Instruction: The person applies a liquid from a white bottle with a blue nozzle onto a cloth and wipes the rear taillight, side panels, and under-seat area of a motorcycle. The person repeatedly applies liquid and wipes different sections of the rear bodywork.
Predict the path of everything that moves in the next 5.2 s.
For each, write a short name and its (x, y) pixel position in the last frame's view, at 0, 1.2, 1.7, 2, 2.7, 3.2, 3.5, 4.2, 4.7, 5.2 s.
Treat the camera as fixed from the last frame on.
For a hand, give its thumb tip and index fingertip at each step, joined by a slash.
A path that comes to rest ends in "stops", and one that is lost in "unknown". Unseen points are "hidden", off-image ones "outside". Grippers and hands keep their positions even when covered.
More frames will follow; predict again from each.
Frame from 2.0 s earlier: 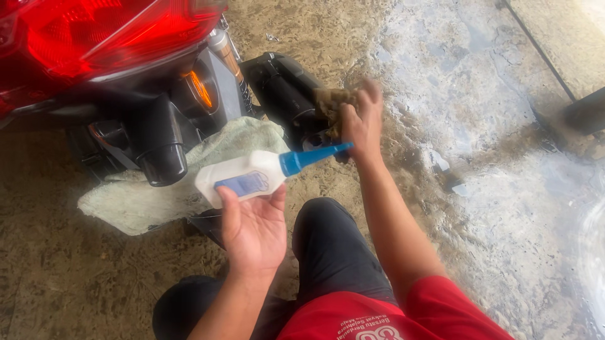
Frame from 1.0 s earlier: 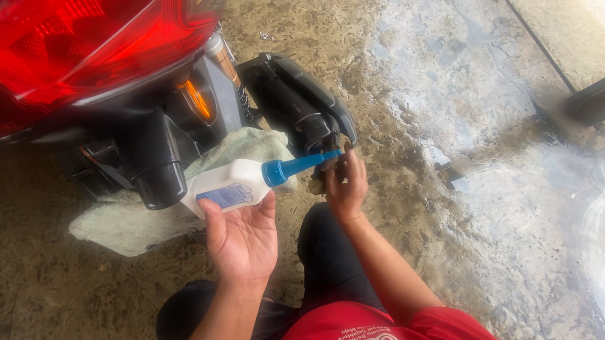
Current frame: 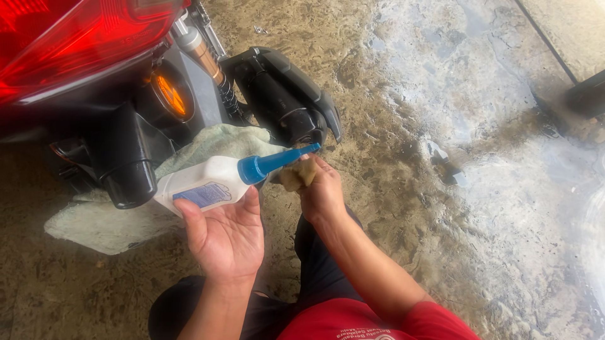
white bottle with blue nozzle: (219, 182) (218, 181) (220, 183) (217, 181) (217, 190) (216, 192) (212, 189) (218, 187) (208, 183) (208, 169)
brown sponge cloth: (297, 174) (316, 163) (308, 172) (306, 172) (291, 182) (310, 171) (322, 164) (315, 156) hidden hidden
right hand: (305, 158)/(297, 153) (322, 188)/(315, 160) (316, 161)/(321, 135) (317, 160)/(315, 151) (303, 179)/(298, 171) (334, 136)/(317, 129) (362, 148)/(324, 149) (328, 136)/(313, 129) (309, 98)/(296, 96) (284, 119)/(276, 119)

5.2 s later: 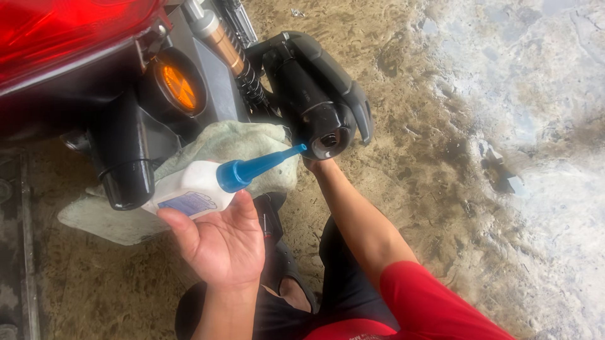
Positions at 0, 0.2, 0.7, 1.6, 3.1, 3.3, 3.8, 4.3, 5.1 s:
white bottle with blue nozzle: (200, 187) (198, 187) (205, 188) (193, 200) (190, 191) (189, 193) (191, 199) (190, 205) (197, 207)
left hand: (162, 214)/(191, 172) (158, 214)/(191, 172) (158, 217)/(189, 170) (147, 226)/(175, 176) (144, 223)/(167, 172) (143, 226)/(161, 174) (145, 230)/(169, 180) (142, 234)/(169, 183) (147, 235)/(173, 182)
right hand: (310, 115)/(302, 114) (311, 113)/(303, 113) (285, 172)/(285, 155) (304, 134)/(301, 126) (302, 148)/(297, 132) (304, 147)/(299, 134) (280, 154)/(281, 138) (276, 165)/(278, 152) (349, 165)/(353, 152)

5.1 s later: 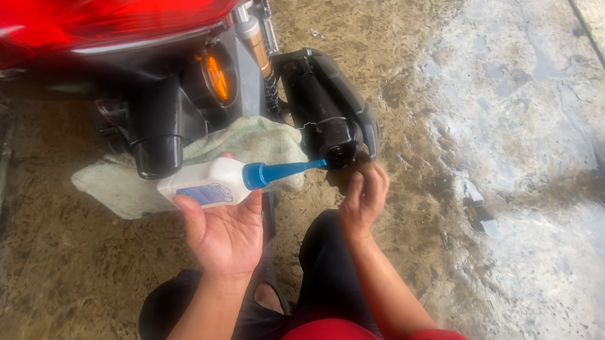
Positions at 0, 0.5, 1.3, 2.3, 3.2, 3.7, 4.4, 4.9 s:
white bottle with blue nozzle: (223, 182) (219, 183) (215, 187) (175, 217) (66, 256) (47, 254) (66, 221) (54, 189)
brown sponge cloth: (346, 176) (327, 183) (335, 161) (304, 196) (226, 233) (220, 217) (232, 224) (256, 195)
left hand: (177, 199)/(205, 157) (172, 199)/(202, 155) (166, 201)/(197, 160) (124, 237)/(155, 190) (12, 289)/(50, 239) (10, 278)/(33, 243) (35, 232)/(61, 205) (20, 196)/(49, 178)
right hand: (354, 172)/(359, 162) (341, 170)/(358, 164) (327, 177)/(320, 159) (319, 187)/(320, 180) (191, 264)/(180, 231) (181, 227)/(179, 206) (208, 246)/(213, 218) (220, 217)/(256, 195)

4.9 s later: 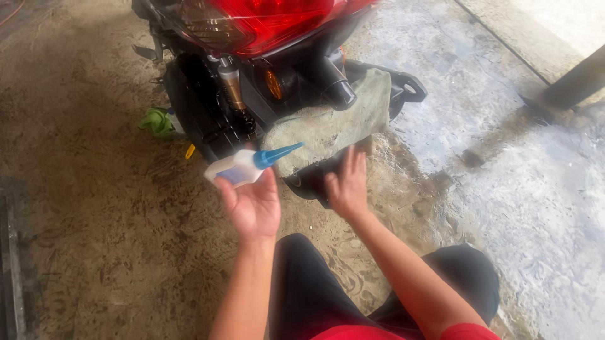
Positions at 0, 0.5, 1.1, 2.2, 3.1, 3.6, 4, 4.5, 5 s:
white bottle with blue nozzle: (243, 166) (260, 146) (263, 142) (229, 133) (219, 99) (245, 112) (254, 115) (255, 121) (257, 125)
brown sponge cloth: (359, 149) (351, 164) (320, 71) (295, 75) (343, 86) (362, 98) (340, 142) (363, 148) (354, 154)
left hand: (219, 179)/(234, 159) (234, 150)/(254, 136) (239, 147)/(258, 132) (204, 140)/(224, 121) (198, 98)/(219, 85) (228, 107)/(252, 100) (234, 107)/(258, 104) (236, 110)/(258, 109) (239, 118)/(258, 113)
right hand: (333, 180)/(355, 153) (342, 184)/(340, 161) (310, 86)/(309, 81) (294, 96)/(290, 82) (353, 82)/(355, 77) (368, 100)/(367, 93) (325, 152)/(343, 134) (352, 151)/(361, 153) (352, 163)/(361, 154)

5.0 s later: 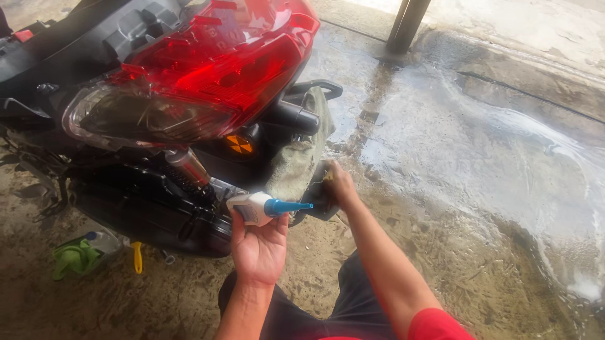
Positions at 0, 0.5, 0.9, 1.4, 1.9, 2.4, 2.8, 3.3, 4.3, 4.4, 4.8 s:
white bottle with blue nozzle: (255, 208) (258, 213) (260, 215) (261, 220) (255, 232) (236, 244) (164, 234) (112, 200) (154, 185) (156, 185) (139, 179)
brown sponge cloth: (327, 174) (331, 207) (335, 202) (347, 215) (334, 178) (278, 192) (230, 204) (252, 196) hidden hidden hidden
left hand: (232, 212)/(249, 196) (236, 214)/(251, 198) (238, 218)/(253, 201) (235, 222)/(253, 204) (229, 238)/(245, 219) (209, 253)/(229, 228) (133, 246)/(153, 221) (90, 214)/(100, 191) (126, 185)/(152, 173) (129, 187)/(155, 175) (114, 181)/(135, 166)
right hand: (331, 182)/(333, 170) (335, 199)/(336, 186) (342, 190)/(338, 179) (357, 195)/(350, 199) (316, 206)/(324, 184) (290, 234)/(284, 222) (237, 213)/(228, 202) (258, 208)/(250, 202) (268, 199)/(263, 180) (285, 192)/(287, 184) (272, 189)/(270, 180)

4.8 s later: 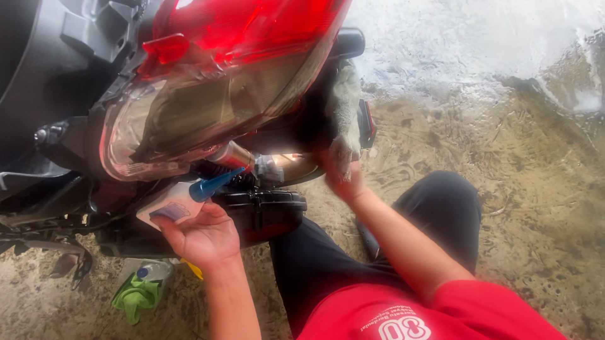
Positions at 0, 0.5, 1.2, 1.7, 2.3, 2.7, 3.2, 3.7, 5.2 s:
white bottle with blue nozzle: (178, 203) (171, 201) (163, 203) (170, 204) (168, 205) (165, 202) (160, 206) (153, 212) (148, 218)
brown sponge cloth: hidden hidden (272, 141) (256, 142) (242, 147) (243, 136) (246, 143) (213, 189) (243, 81)
left hand: (152, 218)/(163, 190) (146, 217)/(154, 187) (137, 218)/(146, 189) (140, 219)/(151, 189) (138, 219)/(150, 192) (135, 217)/(148, 190) (130, 222)/(142, 197) (127, 224)/(143, 194) (127, 229)/(140, 205)
right hand: (326, 149)/(318, 140) (333, 155)/(334, 137) (247, 162)/(236, 148) (238, 180)/(253, 175) (252, 118)/(267, 111) (253, 132)/(250, 97) (255, 149)/(245, 128) (209, 170)/(208, 153) (231, 85)/(250, 21)

